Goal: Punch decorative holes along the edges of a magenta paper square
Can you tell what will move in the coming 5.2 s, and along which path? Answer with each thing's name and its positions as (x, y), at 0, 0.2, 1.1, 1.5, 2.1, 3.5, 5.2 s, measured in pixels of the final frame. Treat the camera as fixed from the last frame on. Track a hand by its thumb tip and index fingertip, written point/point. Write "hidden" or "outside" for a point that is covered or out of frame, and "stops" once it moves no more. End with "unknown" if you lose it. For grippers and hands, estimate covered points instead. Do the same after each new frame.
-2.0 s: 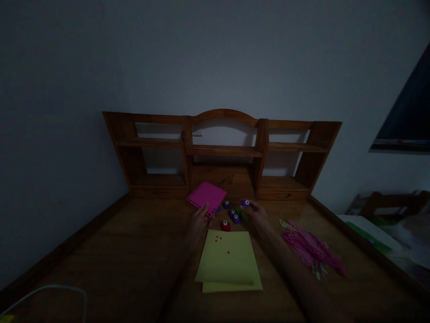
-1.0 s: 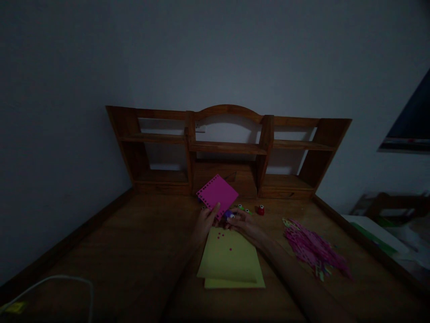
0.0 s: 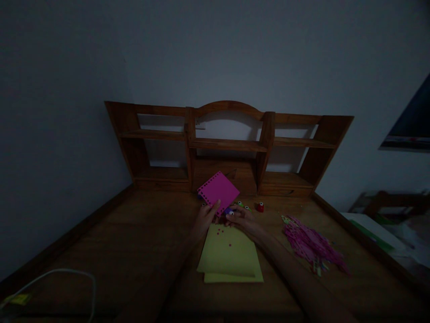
left hand: (220, 203)/(221, 215) (221, 203)/(221, 216) (224, 207)/(221, 218) (224, 208)/(223, 218) (227, 206)/(226, 218) (227, 204)/(226, 215) (221, 201)/(222, 201)
right hand: (229, 217)/(228, 211) (229, 218)/(228, 212) (232, 213)/(231, 212) (232, 214)/(230, 210) (233, 210)/(231, 209) (233, 208)/(231, 205) unknown

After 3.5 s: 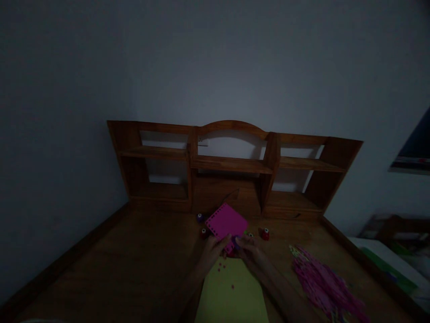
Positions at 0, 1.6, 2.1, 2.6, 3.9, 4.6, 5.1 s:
magenta paper square: (226, 225) (217, 227) (216, 225) (218, 220) (219, 217) (221, 218) (222, 219)
left hand: (230, 235)/(229, 248) (223, 234)/(224, 231) (222, 233)/(224, 234) (225, 236)/(225, 244) (219, 233)/(219, 240) (221, 234)/(220, 242) (222, 234)/(221, 244)

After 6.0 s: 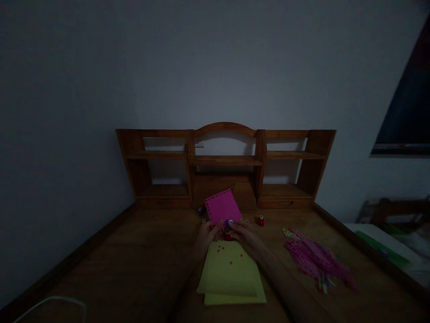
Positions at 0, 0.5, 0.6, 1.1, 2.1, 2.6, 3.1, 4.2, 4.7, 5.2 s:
magenta paper square: (223, 209) (224, 210) (225, 211) (225, 212) (224, 214) (221, 214) (219, 214) hidden (218, 211) (205, 208)
purple craft punch: (228, 225) (228, 227) (228, 228) (227, 231) (230, 230) (230, 226) (227, 232) (233, 231) (236, 230) (238, 228)
right hand: (231, 224)/(230, 225) (231, 226)/(231, 228) (231, 227)/(230, 228) (230, 227)/(229, 229) (229, 227)/(229, 226) (230, 223)/(229, 227) (227, 228)/(229, 233) (232, 222)/(228, 232) (234, 220)/(230, 234) (236, 217)/(231, 229)

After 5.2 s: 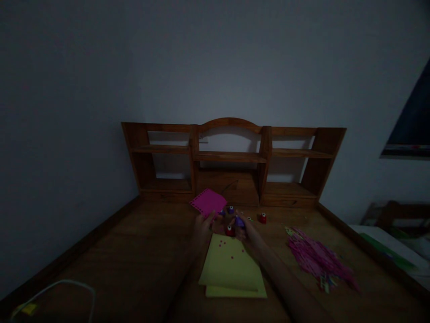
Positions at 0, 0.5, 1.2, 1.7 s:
right hand: (238, 213)/(233, 224) (237, 214)/(234, 218) (239, 215)/(243, 211) (235, 223)/(234, 218)

